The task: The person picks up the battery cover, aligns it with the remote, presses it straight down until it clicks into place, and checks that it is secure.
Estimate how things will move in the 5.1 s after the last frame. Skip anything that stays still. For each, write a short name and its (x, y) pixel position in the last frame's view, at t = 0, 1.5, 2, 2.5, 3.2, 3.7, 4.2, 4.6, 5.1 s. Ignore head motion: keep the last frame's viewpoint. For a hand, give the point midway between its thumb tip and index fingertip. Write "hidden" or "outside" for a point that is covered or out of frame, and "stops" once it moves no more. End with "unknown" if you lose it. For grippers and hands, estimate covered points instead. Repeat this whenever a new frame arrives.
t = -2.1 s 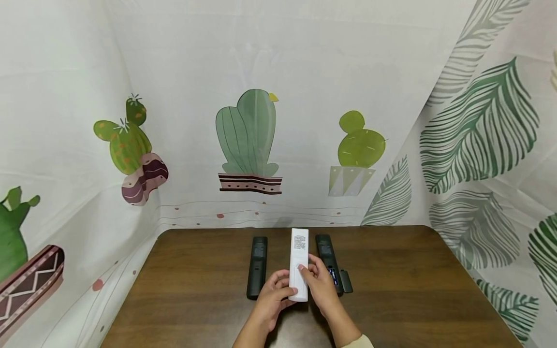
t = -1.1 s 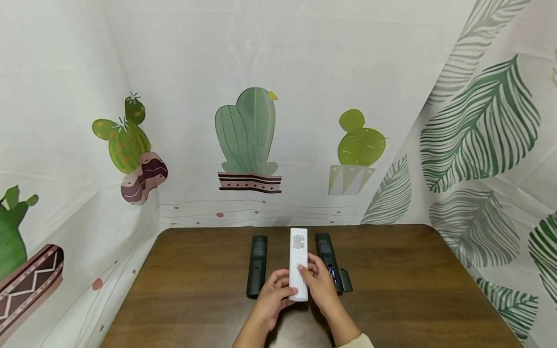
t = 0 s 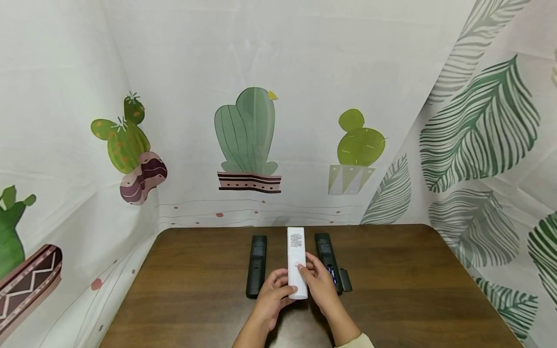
right hand: (303, 260) (302, 266) (301, 268) (301, 268) (300, 269) (301, 270) (302, 271) (304, 267) (311, 262)

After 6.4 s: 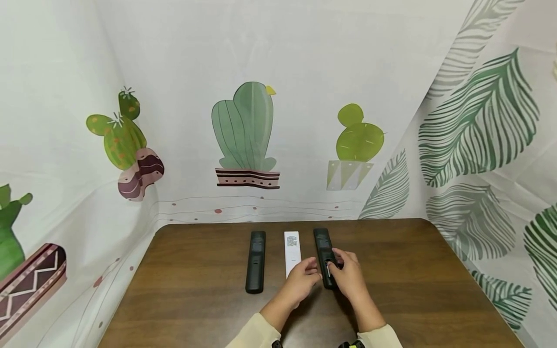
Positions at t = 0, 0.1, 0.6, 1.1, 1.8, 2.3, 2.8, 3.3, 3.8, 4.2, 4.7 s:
black remote control: (326, 257) (326, 257) (327, 258) (327, 257) (329, 256) (330, 256) (330, 255) (330, 255) (331, 254) (329, 249) (325, 244)
black battery cover: (344, 273) (344, 273) (344, 273) (343, 265) (342, 265) (342, 263) (341, 263) (341, 263) (341, 261) (340, 259) (337, 255)
right hand: (334, 257) (336, 257) (344, 262) (342, 266) (341, 265) (340, 264) (341, 265) (341, 265) (342, 262) (342, 259) (339, 255)

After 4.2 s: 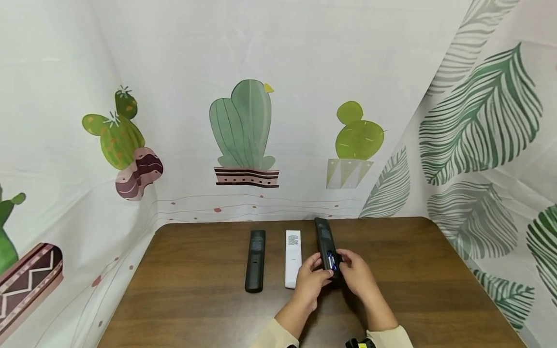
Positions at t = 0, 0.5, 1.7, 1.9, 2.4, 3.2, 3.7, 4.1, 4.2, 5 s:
black remote control: (327, 248) (323, 244) (304, 243) (302, 244) stops
black battery cover: (339, 258) (336, 255) (322, 254) (319, 253) (308, 253) (302, 257) stops
left hand: (329, 264) (324, 261) (304, 260) (301, 261) stops
right hand: (342, 258) (338, 255) (324, 248) (320, 246) (312, 246) (306, 249) stops

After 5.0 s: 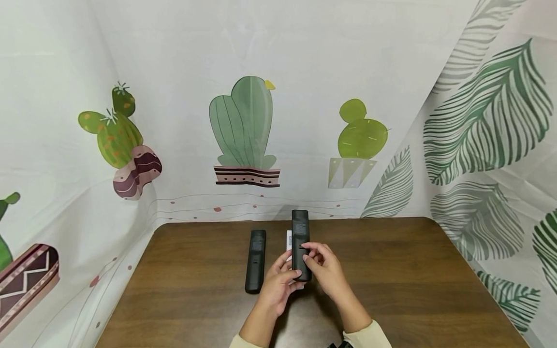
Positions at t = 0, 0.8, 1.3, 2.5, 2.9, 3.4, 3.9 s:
right hand: (305, 253) (308, 249) (313, 244) stops

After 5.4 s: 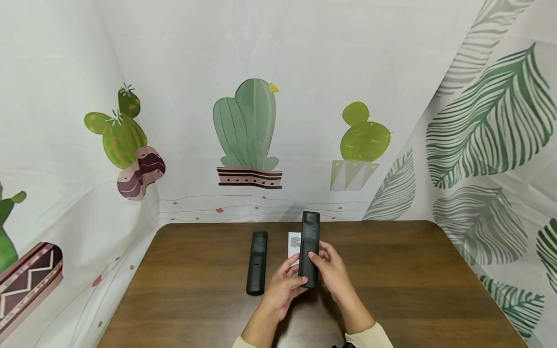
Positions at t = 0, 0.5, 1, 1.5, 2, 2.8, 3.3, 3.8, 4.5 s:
black remote control: (309, 249) (310, 249) (315, 246) (323, 246) (327, 249) (330, 256) (333, 260) stops
black battery cover: (308, 268) (309, 267) (314, 266) (325, 265) (328, 267) (333, 274) (336, 277) stops
left hand: (306, 267) (308, 267) (311, 269) (320, 272) (324, 274) (328, 285) (332, 290) (333, 293) (336, 296)
right hand: (314, 248) (315, 248) (320, 246) (328, 243) (333, 246) (335, 254) (339, 258) stops

